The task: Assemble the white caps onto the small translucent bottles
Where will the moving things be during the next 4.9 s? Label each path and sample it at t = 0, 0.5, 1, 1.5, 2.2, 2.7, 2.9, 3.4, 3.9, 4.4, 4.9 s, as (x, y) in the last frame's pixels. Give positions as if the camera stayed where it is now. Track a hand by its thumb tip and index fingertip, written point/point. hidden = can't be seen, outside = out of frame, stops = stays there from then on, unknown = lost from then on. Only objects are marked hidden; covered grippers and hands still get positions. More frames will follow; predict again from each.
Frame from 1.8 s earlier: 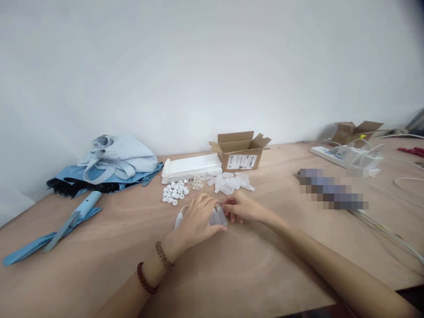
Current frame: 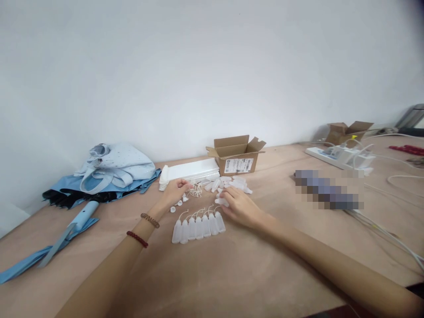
small translucent bottle: (222, 201) (223, 199) (223, 202) (220, 204) (220, 203) (223, 209) (224, 212) (230, 218) (231, 217) (237, 212) (239, 215)
small white cap with wick: (190, 185) (194, 175) (203, 187) (210, 199) (216, 205) (220, 200) hidden hidden hidden hidden hidden
left hand: (191, 185)/(191, 188) (196, 178)/(196, 175) (203, 187)/(203, 186) (212, 204)/(214, 203) (216, 206)/(213, 198) (225, 217)/(225, 200) (227, 221)/(224, 203) (231, 227)/(231, 210) (233, 226)/(231, 210) (226, 219)/(221, 209) (222, 213)/(223, 219)
right hand: (222, 204)/(220, 201) (225, 202)/(224, 200) (221, 205)/(221, 202) (220, 209)/(219, 204) (221, 208)/(217, 201) (223, 198)/(220, 203) (228, 191)/(223, 200) (230, 194)/(228, 200) (230, 209)/(227, 195) (236, 209)/(234, 203) (239, 211)/(234, 212)

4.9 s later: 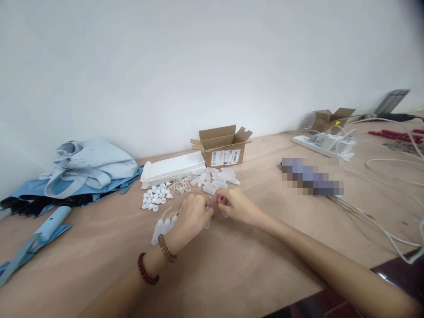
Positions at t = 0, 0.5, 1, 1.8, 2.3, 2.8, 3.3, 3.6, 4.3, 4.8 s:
small translucent bottle: (223, 210) hidden hidden (214, 209) (213, 208) (212, 209) (210, 211) (211, 214) stops
left hand: (207, 209)/(208, 215) (211, 234)/(214, 205) (213, 230)/(216, 206) (214, 226)/(205, 202) (210, 229)/(206, 207) (209, 230)/(205, 207) (209, 229)/(204, 205) (214, 227)/(210, 203) (211, 226)/(210, 205) (186, 244)/(178, 204)
right hand: (224, 206)/(218, 207) (221, 206)/(216, 207) (221, 206)/(216, 207) (214, 208)/(207, 206) (214, 206)/(207, 202) (211, 206)/(206, 203) (208, 207)/(205, 206) (208, 210)/(212, 205) (210, 210)/(212, 204) (206, 240)/(203, 202)

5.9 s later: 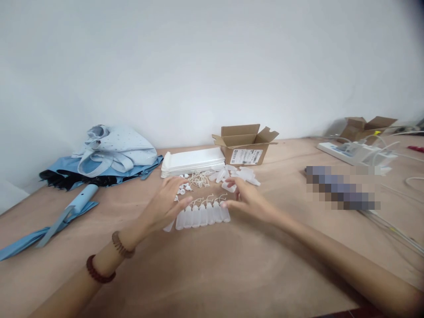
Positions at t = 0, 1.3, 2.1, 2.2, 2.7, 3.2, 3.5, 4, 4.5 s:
small translucent bottle with wick: (169, 225) (172, 216) (196, 200) (194, 199) (194, 199) (187, 202) (183, 202) (177, 210) (171, 216)
left hand: (190, 199)/(190, 184) (178, 203)/(176, 208) (194, 196)/(198, 195) (193, 196)/(197, 195) (185, 209)/(185, 195) (187, 217)/(187, 200) (183, 215)/(185, 198) (177, 217)/(179, 198) (171, 224)/(171, 197)
right hand: (222, 203)/(225, 185) (226, 188)/(227, 188) (189, 212)/(193, 203) (189, 210)/(192, 195) (191, 202)/(189, 195) (184, 201)/(185, 199) (181, 200)/(181, 200) (177, 203)/(177, 202) (186, 200)/(183, 203)

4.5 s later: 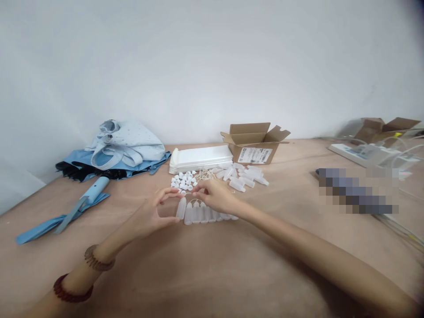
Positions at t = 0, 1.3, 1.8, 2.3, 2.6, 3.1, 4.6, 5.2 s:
small translucent bottle: hidden (240, 185) (240, 185) (240, 185) (236, 183) (234, 185) (234, 204) (237, 194)
small white cap with wick: hidden hidden hidden hidden hidden (215, 173) (222, 195) (231, 188)
left hand: (181, 217)/(180, 192) (223, 178)/(226, 176) (300, 231)/(297, 230) (219, 180)/(226, 180) (207, 179)/(218, 182) (211, 178)/(219, 175) (223, 198)/(223, 197) (227, 209)/(238, 192)

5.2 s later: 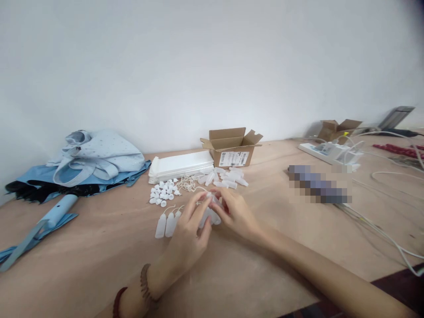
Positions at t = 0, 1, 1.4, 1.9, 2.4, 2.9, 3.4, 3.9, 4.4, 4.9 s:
small translucent bottle: (214, 200) (222, 199) (221, 203) (220, 207) (221, 204) (224, 207) stops
small white cap with wick: (209, 194) (217, 190) (218, 194) (218, 199) (219, 196) (220, 200) (218, 203) hidden hidden hidden
left hand: (206, 216)/(214, 198) (217, 210)/(222, 190) (218, 209)/(224, 189) (217, 215)/(222, 198) (222, 211)/(223, 196) (225, 216)/(224, 205) (226, 228)/(221, 205) (224, 224)/(222, 209) (222, 225)/(218, 205) (223, 223)/(216, 204)
right hand: (212, 204)/(208, 194) (220, 193)/(215, 195) (219, 194)/(217, 198) (218, 203)/(216, 202) (218, 198)/(218, 196) (220, 203)/(217, 206) (221, 212)/(218, 207) (224, 225)/(216, 206) stops

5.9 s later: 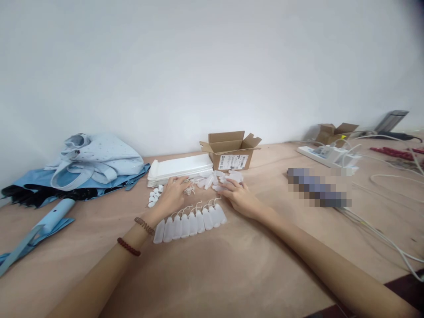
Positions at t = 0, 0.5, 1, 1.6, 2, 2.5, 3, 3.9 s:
small translucent bottle: (219, 188) (223, 188) (221, 189) (219, 190) (223, 189) (221, 197) (219, 197) (229, 210)
small white cap with wick: hidden (185, 172) (188, 170) (215, 180) (219, 183) (219, 185) (217, 186) hidden
left hand: (177, 195)/(193, 183) (176, 184)/(189, 171) (179, 181)/(190, 170) (211, 196)/(221, 182) (218, 202)/(227, 186) (221, 204)/(225, 183) (222, 206)/(222, 190) (231, 217)/(228, 205)
right hand: (227, 195)/(216, 191) (228, 191)/(223, 191) (225, 194)/(227, 195) (221, 194)/(222, 183) (223, 194)/(218, 183) (222, 191)/(217, 189) (224, 193)/(221, 198) (237, 192)/(229, 189)

